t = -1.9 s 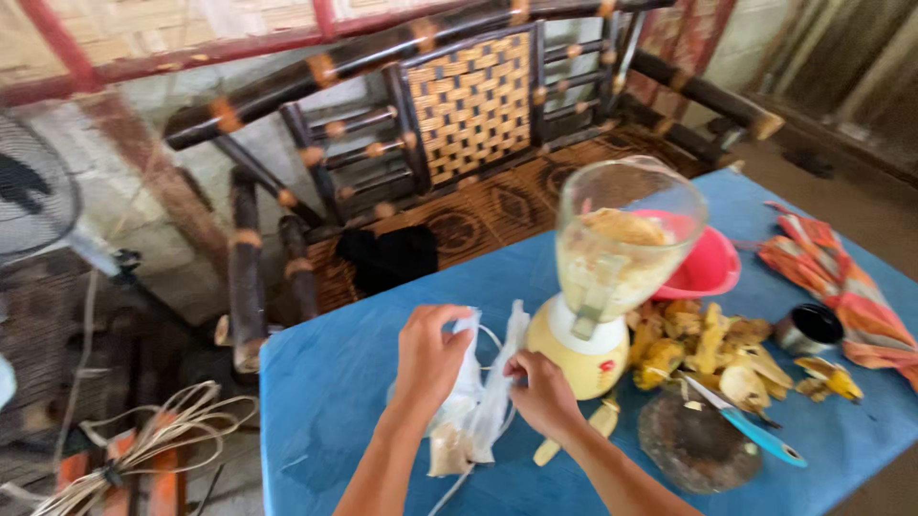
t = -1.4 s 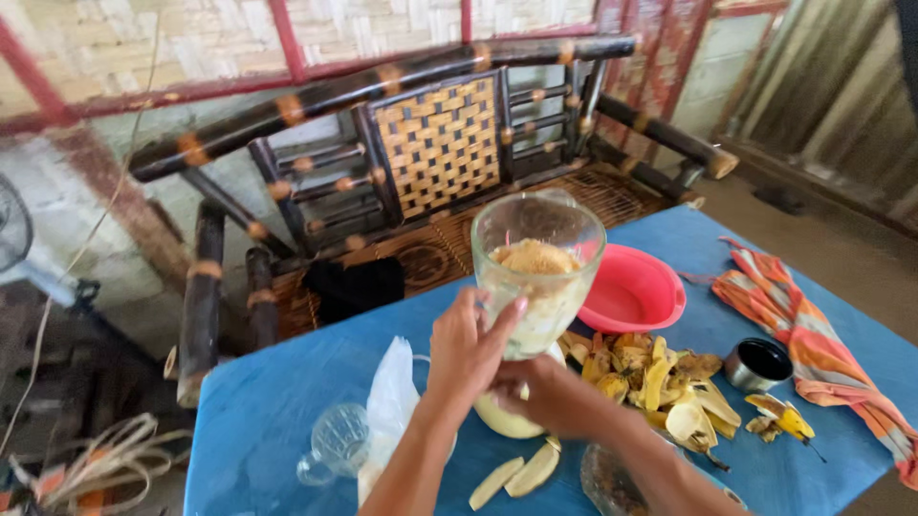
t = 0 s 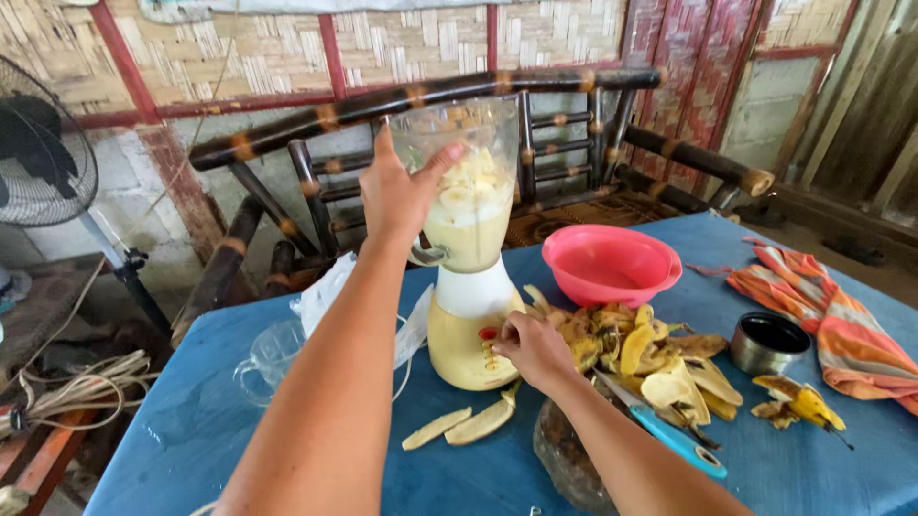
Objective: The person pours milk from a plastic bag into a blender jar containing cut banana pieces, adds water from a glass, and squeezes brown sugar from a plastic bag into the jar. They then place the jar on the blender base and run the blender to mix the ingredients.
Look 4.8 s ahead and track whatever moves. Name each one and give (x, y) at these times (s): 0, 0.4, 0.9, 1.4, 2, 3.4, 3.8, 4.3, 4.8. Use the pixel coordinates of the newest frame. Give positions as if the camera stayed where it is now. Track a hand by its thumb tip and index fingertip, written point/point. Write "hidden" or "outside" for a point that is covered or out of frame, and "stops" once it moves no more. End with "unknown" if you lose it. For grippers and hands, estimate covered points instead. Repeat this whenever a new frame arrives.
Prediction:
glass blender jar: (462, 186) (461, 187) (467, 187) (466, 203) (465, 206) (465, 204) (469, 194) stops
left hand: (464, 148)/(389, 124) (462, 155)/(385, 129) (470, 163)/(392, 134) (469, 170)/(393, 149) (459, 170)/(395, 147) (453, 170)/(393, 148) (455, 157)/(397, 126) (451, 153)/(397, 128) (446, 163)/(395, 131)
right hand: (497, 347)/(509, 340) (493, 354)/(505, 351) (498, 372)/(512, 364) stops

